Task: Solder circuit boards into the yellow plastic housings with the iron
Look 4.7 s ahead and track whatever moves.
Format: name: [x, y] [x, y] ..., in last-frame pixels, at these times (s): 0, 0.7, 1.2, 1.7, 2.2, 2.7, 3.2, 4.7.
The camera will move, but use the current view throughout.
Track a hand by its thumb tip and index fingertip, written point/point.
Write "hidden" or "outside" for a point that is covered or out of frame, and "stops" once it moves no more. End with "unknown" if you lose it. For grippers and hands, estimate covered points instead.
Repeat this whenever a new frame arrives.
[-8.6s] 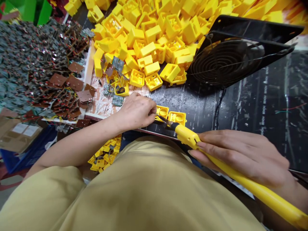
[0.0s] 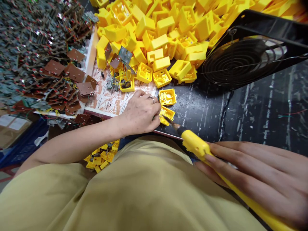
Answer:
yellow soldering iron: hidden [230, 137] [234, 137] [243, 132] [252, 126] [190, 103] [199, 104] [180, 98]
yellow plastic housing: [166, 116] [166, 116] [166, 116] [138, 128] hidden hidden hidden hidden
yellow plastic housing: [162, 78] [162, 78] [162, 78] [162, 78] [166, 86] [174, 115] [180, 116] hidden
yellow plastic housing: [144, 73] [144, 73] [144, 73] [144, 73] [144, 73] [162, 82] [163, 97] [163, 111]
left hand: [157, 114]/[153, 114] [157, 113]/[153, 113] [156, 113]/[154, 108] [146, 137]/[142, 127] [161, 92]/[164, 93] [163, 93]/[166, 87] [160, 106]/[170, 87] [123, 10]/[128, 21]

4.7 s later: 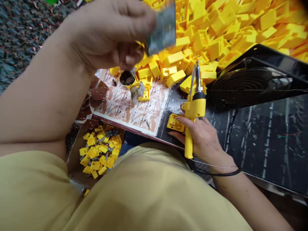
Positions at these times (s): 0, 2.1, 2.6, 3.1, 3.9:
yellow soldering iron: [193, 112] hidden [232, 171] [234, 173] [234, 156]
yellow plastic housing: [176, 123] [173, 128] stops
green circuit board with wires: [162, 30] [158, 131] hidden hidden [155, 132]
left hand: [161, 32]/[157, 39] [164, 127]/[162, 130] [163, 127]/[162, 129] [165, 127]/[161, 129] [141, 123]/[140, 125]

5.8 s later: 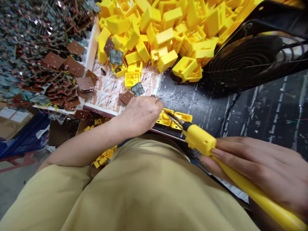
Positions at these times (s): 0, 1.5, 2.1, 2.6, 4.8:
yellow soldering iron: hidden [241, 119] [176, 85] [184, 77] [231, 138]
yellow plastic housing: [132, 79] [161, 87] [161, 99] [169, 94] [172, 100]
left hand: [156, 109]/[154, 111] [156, 92]/[167, 79] [137, 88]/[134, 85] [140, 81]/[142, 79] [161, 98]/[157, 102]

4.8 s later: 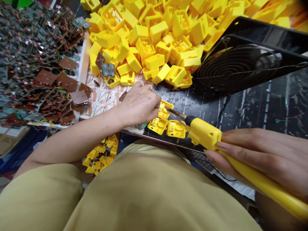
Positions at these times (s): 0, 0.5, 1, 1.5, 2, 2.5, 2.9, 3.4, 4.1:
yellow soldering iron: [219, 146] [217, 136] [217, 139] [205, 137] [230, 134] [231, 105] [169, 91] [174, 89] [207, 105]
yellow plastic housing: [176, 129] [176, 129] [176, 129] [176, 129] [176, 129] [194, 119] [160, 104] [160, 104] [155, 101]
yellow plastic housing: [158, 124] [158, 124] [158, 124] [158, 124] [158, 124] [156, 133] [149, 137] stops
yellow plastic housing: [165, 109] [165, 109] [165, 109] [165, 109] [165, 109] [160, 117] [156, 122] stops
left hand: [153, 107]/[151, 110] [153, 107]/[150, 110] [156, 102]/[155, 104] [157, 102]/[154, 105] [157, 103]/[155, 106] [161, 131]/[165, 114] [128, 98]/[137, 97] [130, 98]/[132, 101] [135, 105]/[139, 104]
right hand: [203, 151]/[214, 152] [206, 143]/[209, 129] [206, 141]/[210, 134] [196, 140]/[204, 141] [204, 143]/[212, 121] [190, 127]/[195, 109] [164, 110]/[157, 99] [165, 111]/[158, 98] [184, 113]/[180, 110]

